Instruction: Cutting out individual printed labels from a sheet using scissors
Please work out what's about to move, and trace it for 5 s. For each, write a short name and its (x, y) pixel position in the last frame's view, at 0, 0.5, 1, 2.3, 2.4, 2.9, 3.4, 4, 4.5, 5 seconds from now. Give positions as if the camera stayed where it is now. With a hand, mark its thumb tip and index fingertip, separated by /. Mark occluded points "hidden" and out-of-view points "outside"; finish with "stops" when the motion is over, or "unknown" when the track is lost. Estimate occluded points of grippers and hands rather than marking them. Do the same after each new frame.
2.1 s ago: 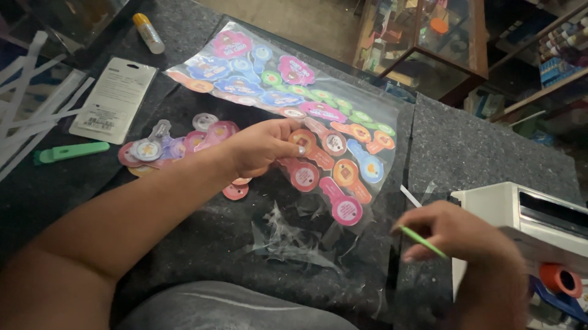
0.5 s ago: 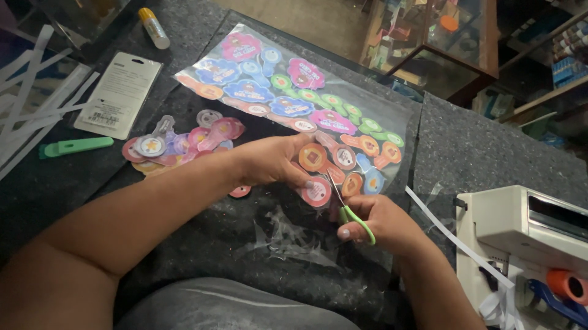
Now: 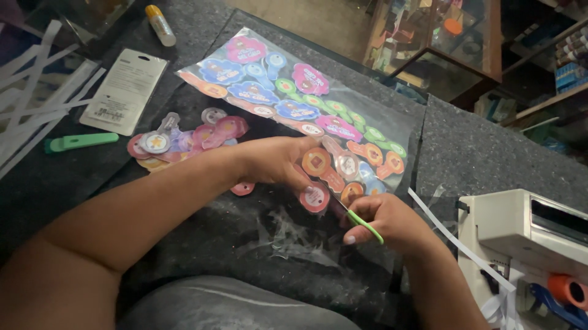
green-handled scissors: (350, 213) (348, 211) (344, 217) (323, 203) (319, 202) (316, 186) (325, 184) (328, 184) (326, 185) (324, 186)
laminated sheet of colourful labels: (306, 112) (305, 112) (305, 116) (298, 108) (297, 107) (292, 108) (289, 106) (287, 106) (284, 105) (273, 106)
red round-headed label: (313, 196) (314, 196) (309, 203) (293, 179) (290, 179) (284, 178) (284, 178) (288, 182) (291, 183) (293, 187)
left hand: (323, 193)/(336, 158) (323, 198)/(335, 162) (320, 207)/(331, 172) (304, 182)/(300, 180) (300, 180)/(299, 179) (292, 182)/(293, 181) (286, 179)/(291, 180) (288, 179)/(290, 184) (291, 178)/(291, 182) (295, 184)/(294, 190)
right hand: (343, 242)/(346, 226) (339, 241)/(343, 225) (334, 246)/(341, 230) (306, 231)/(314, 217) (306, 231)/(314, 217) (310, 215)/(307, 206) (326, 215)/(321, 200) (328, 214)/(321, 196) (322, 211)/(317, 193) (313, 215)/(309, 196)

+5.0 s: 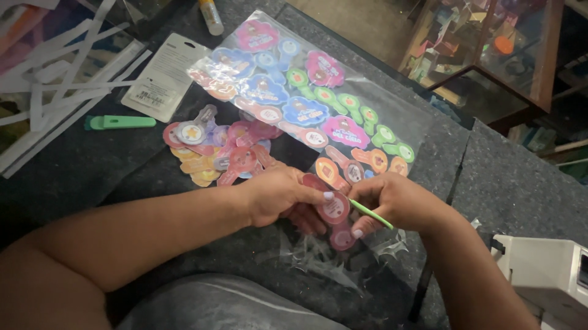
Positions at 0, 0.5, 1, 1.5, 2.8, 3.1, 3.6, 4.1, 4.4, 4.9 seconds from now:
green-handled scissors: (362, 208) (360, 212) (375, 213) (358, 240) (362, 235) (366, 232) stops
laminated sheet of colourful labels: (317, 115) (313, 115) (309, 125) stops
red round-headed label: (330, 204) (334, 206) (327, 215) (334, 240) (333, 235) (328, 218) (326, 208) (323, 198) (319, 191) (321, 183)
left hand: (332, 202)/(329, 207) (336, 206)/(334, 209) (334, 216)/(329, 216) (333, 242)/(332, 244) (328, 239)/(316, 239) (321, 224)/(312, 224) (316, 213)/(315, 218) (311, 204)/(313, 208) (310, 197)/(312, 199) (310, 188)/(316, 185)
right hand: (347, 237)/(345, 215) (340, 238)/(340, 215) (357, 246)/(358, 215) (342, 272)/(332, 226) (344, 269)/(348, 234) (347, 264)/(353, 233) (349, 263)/(357, 236) stops

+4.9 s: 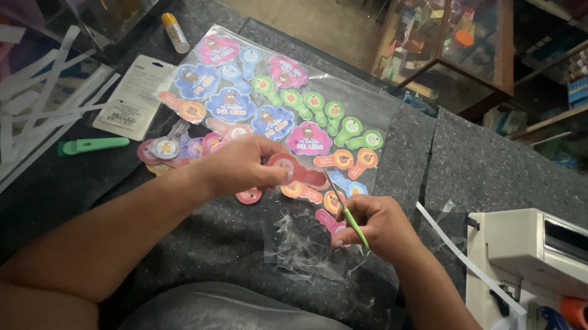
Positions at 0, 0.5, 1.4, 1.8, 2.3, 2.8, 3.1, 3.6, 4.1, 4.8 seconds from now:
green-handled scissors: (347, 212) (333, 209) (330, 207) (332, 207) (331, 212) (332, 215) (333, 216) stops
red round-headed label: (294, 171) (288, 158) (292, 161) (293, 161) (296, 163) (300, 166) (302, 165) (305, 172) (300, 169) (300, 170)
left hand: (284, 177)/(290, 174) (313, 171)/(316, 164) (322, 173)/(319, 173) (321, 174)/(317, 171) (321, 185)/(316, 177) (316, 193)/(312, 192) (311, 195)/(306, 198) (309, 207)/(306, 209) (319, 198)/(314, 195) (312, 202)/(307, 201)
right hand: (328, 245)/(337, 223) (315, 237)/(324, 216) (304, 229)/(317, 211) (308, 233)/(319, 214) (312, 240)/(316, 213) (319, 247)/(319, 218) (320, 250)/(321, 222) (325, 257)/(323, 228) (318, 247)/(319, 220) (321, 252)/(324, 225)

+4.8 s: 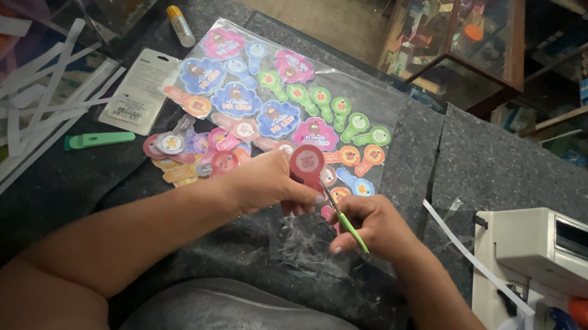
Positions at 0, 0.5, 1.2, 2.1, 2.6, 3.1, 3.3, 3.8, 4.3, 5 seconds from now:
red round-headed label: (308, 168) (318, 164) (319, 170) (320, 171) (316, 173) (314, 173) (314, 174) (317, 183) (317, 184) (322, 182)
left hand: (320, 200)/(314, 199) (317, 189)/(315, 196) (312, 190)/(308, 200) (323, 191)/(315, 203) (327, 190)/(310, 210) (327, 193)/(317, 208) (321, 191)/(312, 202) (319, 190)/(311, 204) (320, 191)/(313, 203) (330, 188)/(316, 205)
right hand: (328, 251)/(331, 224) (334, 248)/(337, 224) (329, 252)/(329, 224) (322, 245)/(325, 215) (319, 240)/(324, 216) (320, 241)/(325, 213) (324, 245)/(329, 218) (325, 247)/(328, 218) (326, 248)/(328, 219) (325, 239)/(328, 211)

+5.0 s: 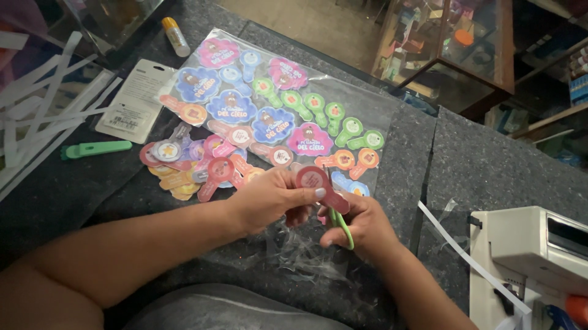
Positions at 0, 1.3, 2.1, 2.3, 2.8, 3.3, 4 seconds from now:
red round-headed label: (318, 186) (311, 188) (311, 196) (311, 197) (313, 198) (312, 209) (309, 214)
left hand: (325, 192)/(312, 209) (315, 196)/(299, 209) (312, 205)/(302, 213) (310, 205)/(298, 214) (315, 207)/(302, 216) (313, 219)/(302, 224) (303, 221)/(297, 225)
right hand: (322, 243)/(325, 215) (320, 245)/(330, 224) (322, 245)/(328, 222) (323, 245)/(329, 223) (312, 244)/(319, 217) (324, 252)/(321, 218) (330, 261)/(323, 228)

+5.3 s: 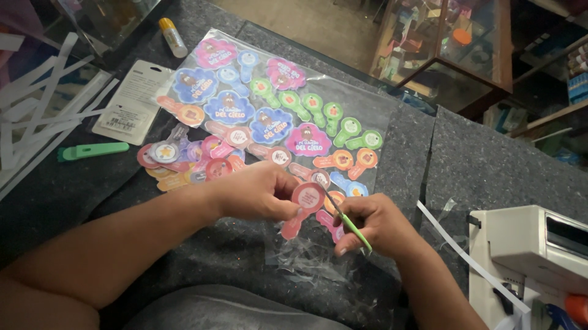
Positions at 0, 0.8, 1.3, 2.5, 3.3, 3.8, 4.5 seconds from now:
green-handled scissors: (344, 218) (337, 220) (340, 220) (342, 220) (341, 222) (347, 233) (341, 227)
red round-headed label: (305, 204) (304, 211) (301, 208) (299, 203) (297, 204) (297, 206) (301, 218)
left hand: (293, 210)/(292, 217) (293, 217)/(289, 221) (290, 212)/(286, 219) (290, 203)/(275, 208) (289, 203)/(276, 207) (290, 207)/(278, 213) (292, 218)/(280, 220)
right hand: (335, 251)/(338, 228) (327, 256)/(327, 228) (328, 254)/(333, 228) (331, 253)/(335, 229) (331, 256)/(329, 228) (350, 270)/(338, 244) (340, 262)/(341, 238)

